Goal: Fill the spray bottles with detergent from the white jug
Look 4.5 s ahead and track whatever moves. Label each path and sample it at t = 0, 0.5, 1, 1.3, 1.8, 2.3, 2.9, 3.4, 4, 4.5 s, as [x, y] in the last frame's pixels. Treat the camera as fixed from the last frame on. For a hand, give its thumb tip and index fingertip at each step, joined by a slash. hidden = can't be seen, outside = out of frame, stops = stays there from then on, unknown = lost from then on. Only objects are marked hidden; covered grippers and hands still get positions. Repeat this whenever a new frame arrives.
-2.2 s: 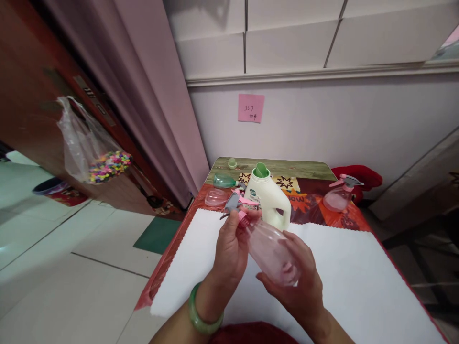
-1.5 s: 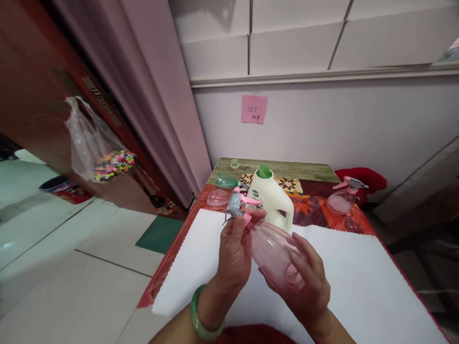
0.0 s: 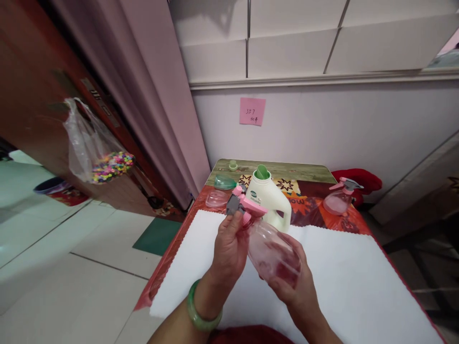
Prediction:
translucent pink spray bottle: [273, 252] [281, 253] [273, 258] [264, 245] [269, 246] [271, 258] [261, 256] [255, 259] [200, 232] [210, 219]
gray and pink trigger spray head: [238, 204] [242, 202] [245, 203] [231, 197] [235, 199] [238, 202] [229, 195] [233, 203] [221, 211] [231, 218]
left hand: [241, 209]/[248, 212] [246, 209]/[254, 211] [247, 214]/[256, 221] [237, 205]/[245, 210] [236, 204]/[249, 204] [235, 215]/[249, 223] [226, 207]/[240, 210] [233, 212]/[243, 216] [208, 242]/[200, 221] [203, 221]/[213, 209]
right hand: [266, 276]/[280, 236] [274, 256]/[285, 251] [291, 238]/[254, 260] [269, 263]/[288, 228] [259, 255]/[287, 236] [286, 236]/[251, 252] [280, 244]/[248, 252] [260, 281]/[255, 244] [267, 269]/[265, 264] [294, 272]/[290, 268]

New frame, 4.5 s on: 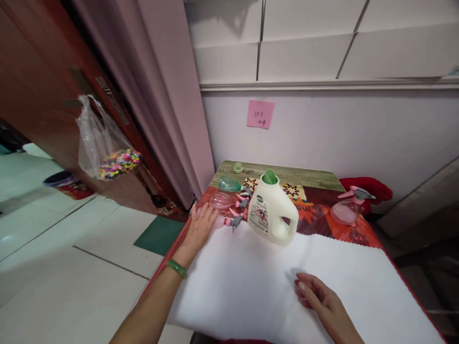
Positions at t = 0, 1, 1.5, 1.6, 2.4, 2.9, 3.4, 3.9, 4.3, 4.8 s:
translucent pink spray bottle: [345, 211] [354, 206] [356, 209] [362, 208] outside outside outside outside outside outside
gray and pink trigger spray head: [360, 195] [367, 192] [378, 194] [387, 192] [311, 301] [244, 327] [238, 292] [269, 288] [281, 278] [290, 291]
left hand: [207, 223]/[218, 211] [197, 244]/[199, 228] [206, 267]/[208, 255] [206, 268]/[207, 255] [278, 264]/[293, 258] [249, 279]/[258, 269] [248, 272]/[248, 255] [276, 271]/[270, 250] [288, 268]/[280, 247] [302, 275]/[286, 255]
right hand: [301, 283]/[296, 278] [336, 205]/[358, 204] [338, 205]/[359, 201] [344, 205]/[372, 202] [328, 330]/[268, 294] [301, 315]/[250, 317] outside/[283, 271] [292, 334]/[293, 281] outside/[291, 272] [273, 332]/[316, 292]

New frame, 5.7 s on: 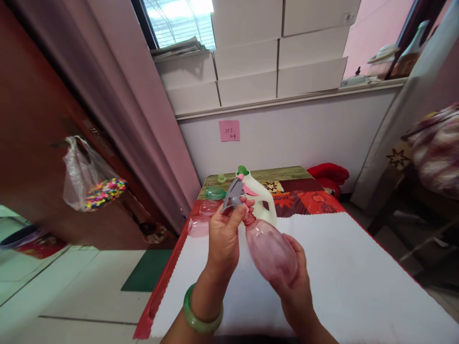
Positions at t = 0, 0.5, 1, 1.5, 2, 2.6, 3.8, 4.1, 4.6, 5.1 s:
translucent pink spray bottle: [271, 250] [287, 231] [270, 175] [265, 172] [262, 170] [262, 168] [256, 161] [254, 157] [245, 154] [245, 153]
gray and pink trigger spray head: [235, 194] [188, 221] [203, 242] [205, 240] stops
left hand: [247, 204]/[244, 199] [186, 225]/[188, 215] [206, 247]/[205, 240] [209, 246]/[206, 237] [210, 246]/[209, 239] stops
right hand: [273, 272]/[284, 238] [295, 240]/[297, 222] [272, 177]/[281, 167] [265, 175]/[274, 163] [260, 171]/[270, 161] [258, 168]/[269, 158] [247, 163]/[258, 149] [242, 160]/[253, 146] [233, 158]/[244, 142] [233, 155]/[244, 143]

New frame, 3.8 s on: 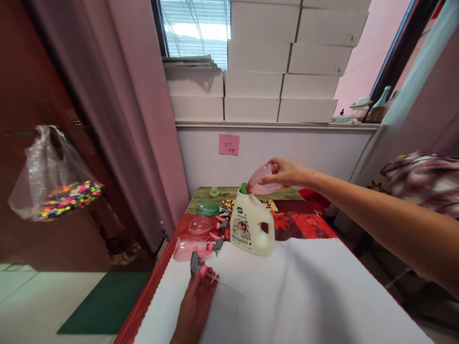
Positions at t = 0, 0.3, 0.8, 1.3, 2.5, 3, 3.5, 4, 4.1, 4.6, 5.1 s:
translucent pink spray bottle: [265, 180] [262, 176] [253, 172] [254, 171] [298, 282] [295, 279] [286, 283] [285, 291] [287, 294] [289, 291] [283, 302]
gray and pink trigger spray head: [198, 265] [198, 265] [198, 264] [199, 263] [195, 239] [214, 236] [238, 237] [244, 241] [245, 241] [244, 242] [248, 243]
left hand: [200, 272]/[201, 262] [199, 272]/[200, 261] [200, 272]/[201, 261] [199, 271]/[202, 263] [202, 243]/[201, 243] [221, 241]/[220, 240] [244, 246]/[241, 242] [246, 246]/[246, 247] [248, 247]/[248, 246] [251, 252]/[250, 249] [252, 260]/[260, 254]
right hand: [257, 181]/[266, 168] [253, 177]/[261, 164] [242, 175]/[252, 160] [242, 172]/[252, 160] [310, 300]/[310, 259] [305, 295]/[304, 258] [289, 314]/[294, 261] [281, 320]/[299, 269] [280, 322]/[301, 270] [278, 310]/[306, 274] [296, 286]/[269, 292]

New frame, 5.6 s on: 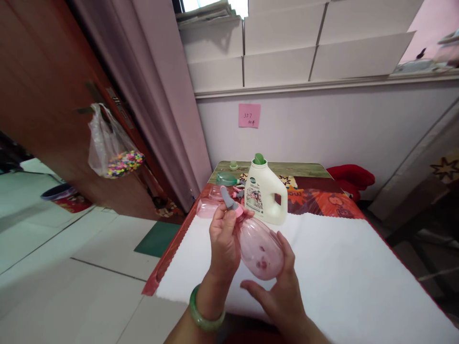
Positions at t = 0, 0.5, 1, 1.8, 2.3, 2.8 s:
translucent pink spray bottle: [260, 248] [268, 256] [258, 243] [262, 259] [263, 265] [255, 255]
gray and pink trigger spray head: [230, 201] [239, 205] [231, 201] [233, 208] [243, 216] [245, 212]
left hand: [235, 210]/[237, 208] [239, 215]/[249, 211] [235, 207]/[239, 204] [242, 214]/[253, 209] [257, 222]/[258, 224] [264, 259]/[256, 233]
right hand: [250, 281]/[282, 235] [285, 243]/[250, 267] [251, 271]/[279, 234] [277, 269]/[256, 248] [266, 283]/[259, 251] unknown

